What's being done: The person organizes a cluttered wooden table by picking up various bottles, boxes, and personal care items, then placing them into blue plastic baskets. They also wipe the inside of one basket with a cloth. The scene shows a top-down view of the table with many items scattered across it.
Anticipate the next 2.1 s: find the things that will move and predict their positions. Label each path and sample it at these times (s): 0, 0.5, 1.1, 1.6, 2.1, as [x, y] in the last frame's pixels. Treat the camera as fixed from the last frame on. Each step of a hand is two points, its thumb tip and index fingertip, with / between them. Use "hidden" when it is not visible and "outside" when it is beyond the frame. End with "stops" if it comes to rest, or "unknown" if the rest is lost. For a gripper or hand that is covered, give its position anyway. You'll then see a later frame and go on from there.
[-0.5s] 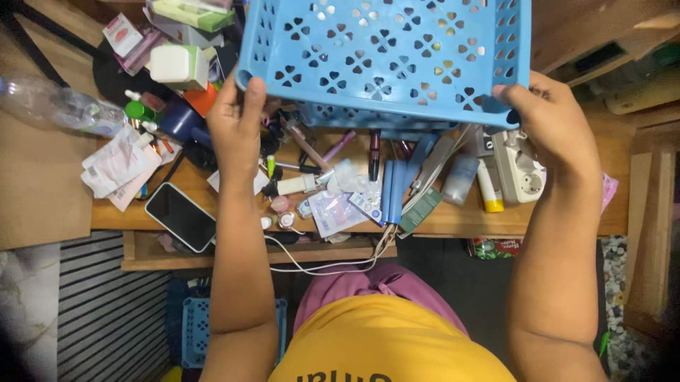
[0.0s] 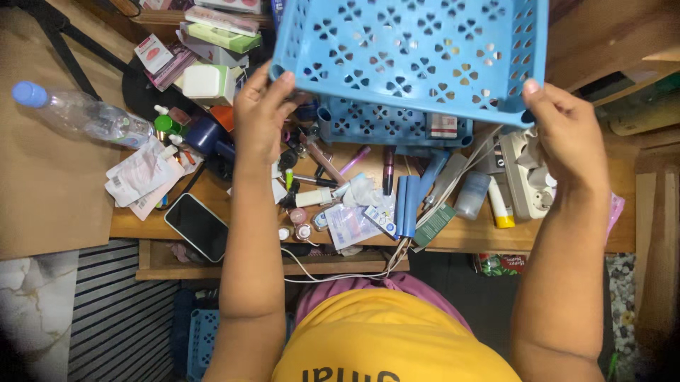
blue perforated plastic basket: [409, 45] [325, 70] [290, 72] [302, 71] [322, 75]
blue plastic tube: [411, 206] [411, 206] [398, 185] [451, 111] [450, 126]
left hand: [289, 74]/[289, 54] [226, 117]/[224, 105] [282, 128]/[267, 103] [296, 130]/[284, 101] [299, 131]/[286, 99]
right hand: [530, 84]/[517, 87] [491, 61]/[455, 74] [389, 180]/[406, 180] [443, 109]/[460, 102] [441, 126]/[462, 118]

